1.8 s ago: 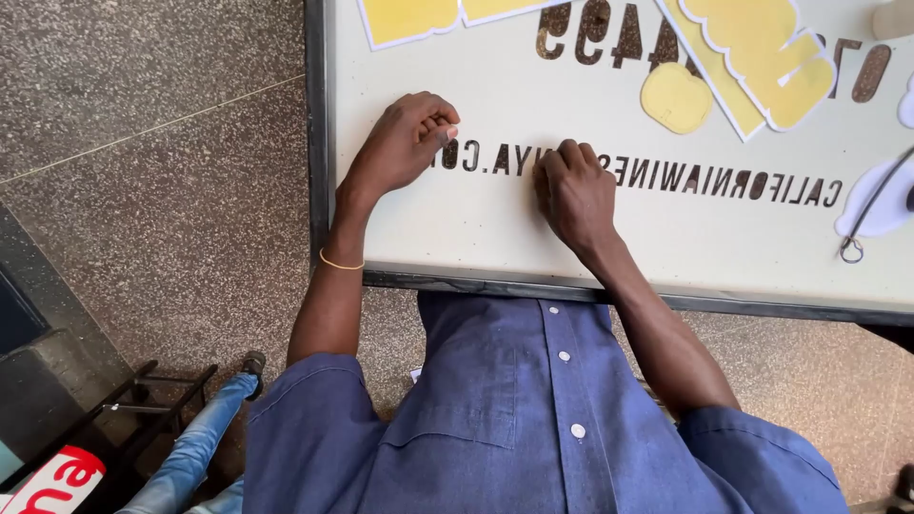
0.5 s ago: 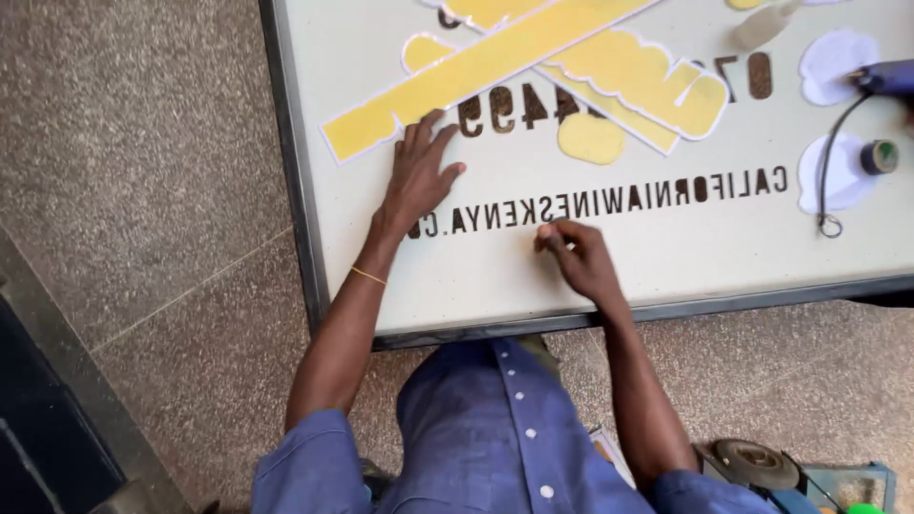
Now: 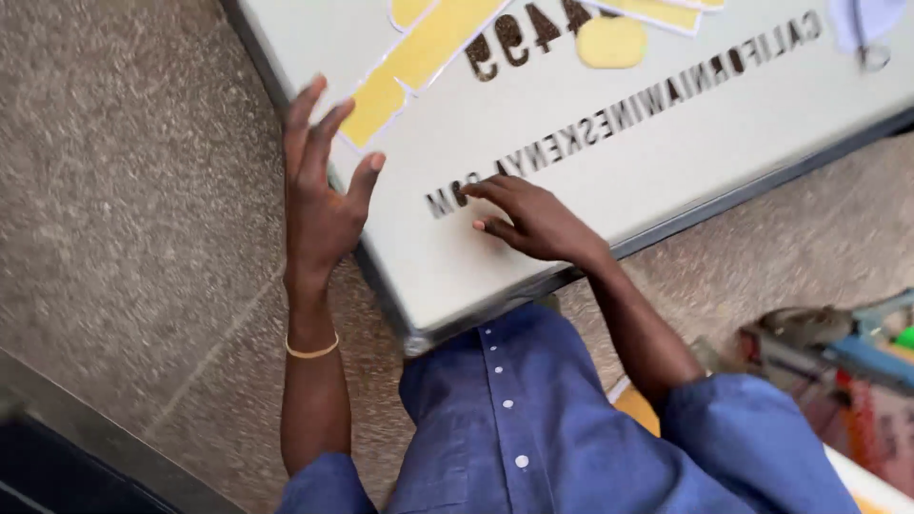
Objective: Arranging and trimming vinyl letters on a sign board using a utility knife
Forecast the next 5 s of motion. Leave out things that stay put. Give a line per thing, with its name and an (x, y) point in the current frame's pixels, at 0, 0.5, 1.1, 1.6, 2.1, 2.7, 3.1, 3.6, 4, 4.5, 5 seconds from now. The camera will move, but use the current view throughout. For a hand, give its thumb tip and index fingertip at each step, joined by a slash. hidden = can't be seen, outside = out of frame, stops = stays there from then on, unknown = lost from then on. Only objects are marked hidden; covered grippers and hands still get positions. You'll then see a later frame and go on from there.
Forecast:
long yellow strip with white border: (426, 50) (426, 50) outside outside (530, 120) (531, 201) stops
yellow scalloped word cutout stack: (664, 9) (664, 9) (664, 9) (664, 9) outside outside outside outside outside outside outside
small yellow oval cutout with white border: (408, 10) (408, 10) (408, 10) (408, 10) (408, 10) (408, 10) (408, 10) (408, 10) (413, 6) (423, 4) outside
left hand: (377, 152)/(353, 108) (384, 128)/(387, 73) (366, 106)/(393, 31) (349, 0)/outside outside outside outside outside outside outside outside
right hand: (477, 222)/(464, 192) (374, 161)/(397, 122) (392, 66)/(442, 42) outside (482, 140)/(495, 139) outside/(456, 5) outside outside (379, 16)/(446, 5) (390, 16)/outside outside

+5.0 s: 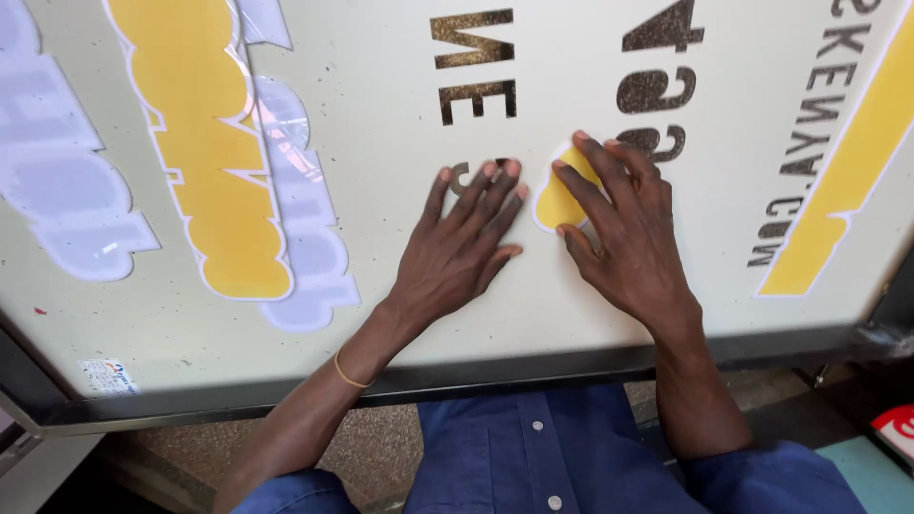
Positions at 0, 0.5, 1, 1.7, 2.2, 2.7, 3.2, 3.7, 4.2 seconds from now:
small yellow oval cutout with white border: (566, 188) (592, 237) (601, 207) (753, 141) (761, 189) (742, 225) (758, 236) (732, 248) (592, 267)
left hand: (523, 246)/(525, 187) (537, 220)/(522, 140) (569, 189)/(576, 96) (580, 135)/(612, 48) (612, 212)/(635, 160) (640, 206)/(644, 151) (648, 174)/(670, 160) (653, 63)/(671, 54) (622, 124)/(634, 110)
right hand: (563, 220)/(558, 167) (586, 234)/(586, 201) (609, 200)/(620, 172) (791, 150)/(783, 125) (787, 197)/(785, 177) (764, 236)/(768, 213) (780, 247)/(783, 222) (749, 255)/(757, 230) (691, 170)/(681, 139)

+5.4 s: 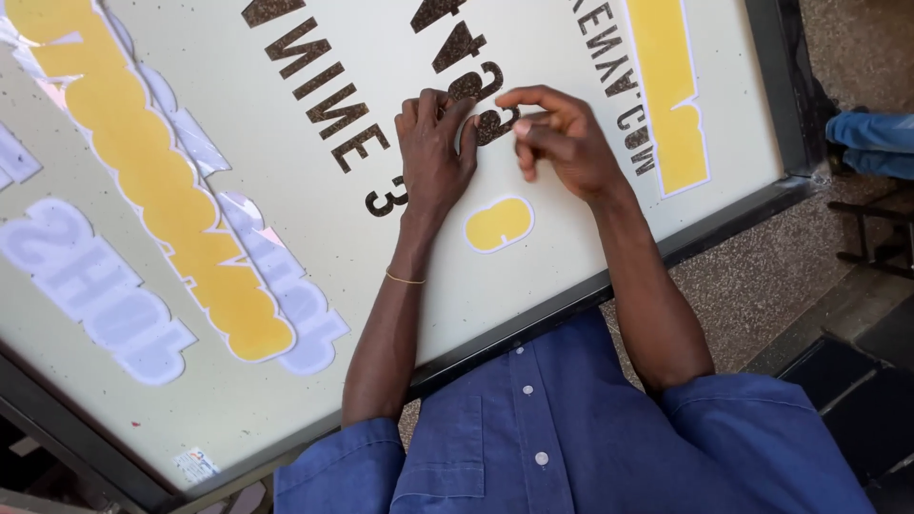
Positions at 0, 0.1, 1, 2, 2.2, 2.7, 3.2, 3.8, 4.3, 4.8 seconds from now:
left hand: (471, 116)/(472, 102) (474, 118)/(472, 102) (471, 114)/(474, 106) (472, 108)/(473, 111) (475, 108)/(475, 108) (457, 109)/(440, 59) (459, 22)/(428, 27) (413, 56)/(437, 62) (413, 80)/(431, 49) (430, 85)/(434, 73)
right hand: (514, 128)/(496, 106) (515, 127)/(501, 110) (508, 84)/(497, 77) (502, 117)/(489, 92) (529, 89)/(503, 74) (540, 66)/(521, 43) (523, 63)/(516, 41) (530, 54)/(520, 48) (529, 54)/(519, 50) (527, 60)/(519, 56)

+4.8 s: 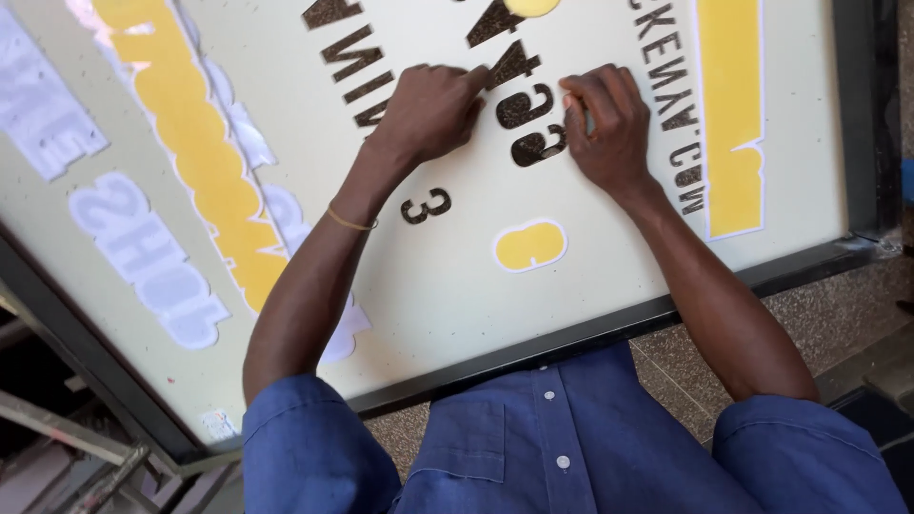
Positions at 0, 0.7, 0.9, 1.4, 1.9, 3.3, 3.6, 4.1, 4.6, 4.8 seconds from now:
left hand: (472, 101)/(477, 89) (465, 189)/(468, 142) (476, 192)/(471, 142) (501, 97)/(493, 49) (500, 110)/(496, 90) (498, 95)/(504, 77) (511, 144)/(475, 125) (572, 191)/(524, 183) (567, 100)/(527, 158) (566, 95)/(528, 164)
right hand: (574, 91)/(566, 86) (573, 98)/(562, 91) (570, 99)/(559, 94) (570, 106)/(559, 98) (562, 108)/(551, 84) (618, 162)/(596, 130) (704, 177)/(678, 151) (742, 176)/(700, 165) (789, 149)/(751, 153) (815, 135)/(765, 148)

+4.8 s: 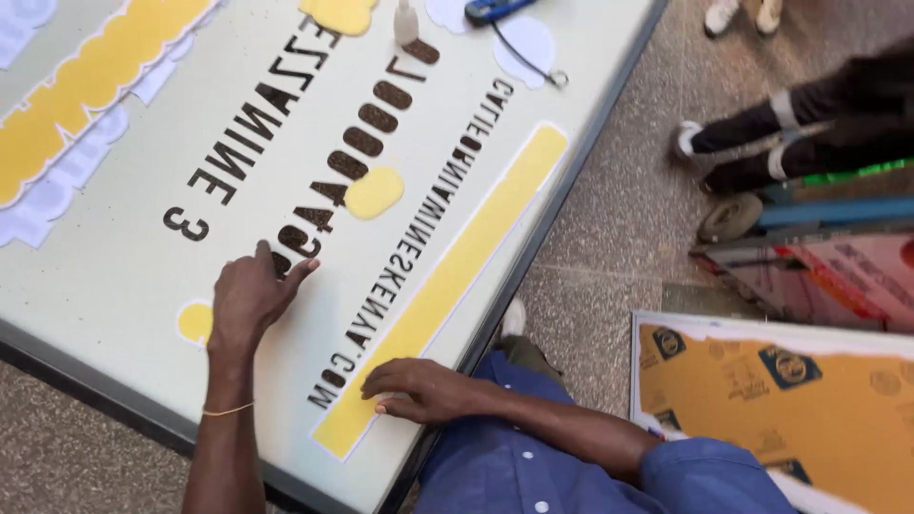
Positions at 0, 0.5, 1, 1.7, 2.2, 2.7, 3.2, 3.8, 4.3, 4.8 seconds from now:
blue utility knife: (496, 7) (496, 7) (490, 20) (288, 403) (253, 405) (63, 411) outside outside outside outside
left hand: (316, 260)/(266, 273) (349, 162)/(309, 160) (454, 134)/(432, 114) (277, 489)/(236, 459) (233, 447)/(223, 409) outside outside outside outside outside
right hand: (380, 410)/(363, 396) (457, 74)/(448, 48) (485, 48)/(479, 15) (286, 383)/(275, 370) (264, 410)/(246, 390) (124, 410)/(126, 376) outside outside/(7, 292) outside outside

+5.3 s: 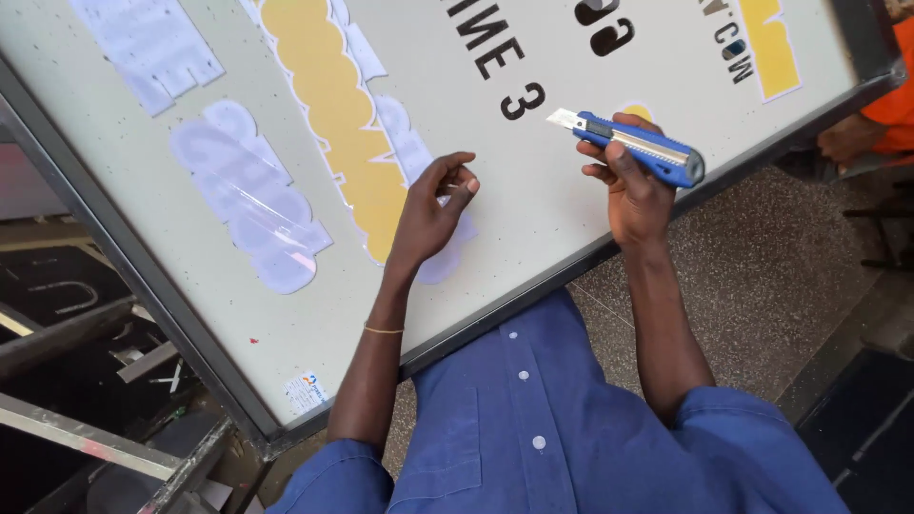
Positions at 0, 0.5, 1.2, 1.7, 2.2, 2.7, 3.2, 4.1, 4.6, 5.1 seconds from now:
blue utility knife: (636, 147) (572, 103) (559, 88) (544, 105) (538, 68) (546, 69) (551, 76) (563, 101) (579, 81) (573, 86)
left hand: (479, 182)/(472, 157) (480, 160)/(483, 155) (477, 155)/(482, 154) stops
right hand: (615, 146)/(621, 116) (541, 96)/(545, 91) (527, 81)/(543, 80) (515, 113)/(511, 86) (508, 90)/(511, 79) (511, 87)/(517, 77) (518, 98)/(519, 85) (531, 100)/(534, 93) (546, 82)/(546, 85) (542, 77)/(543, 80)

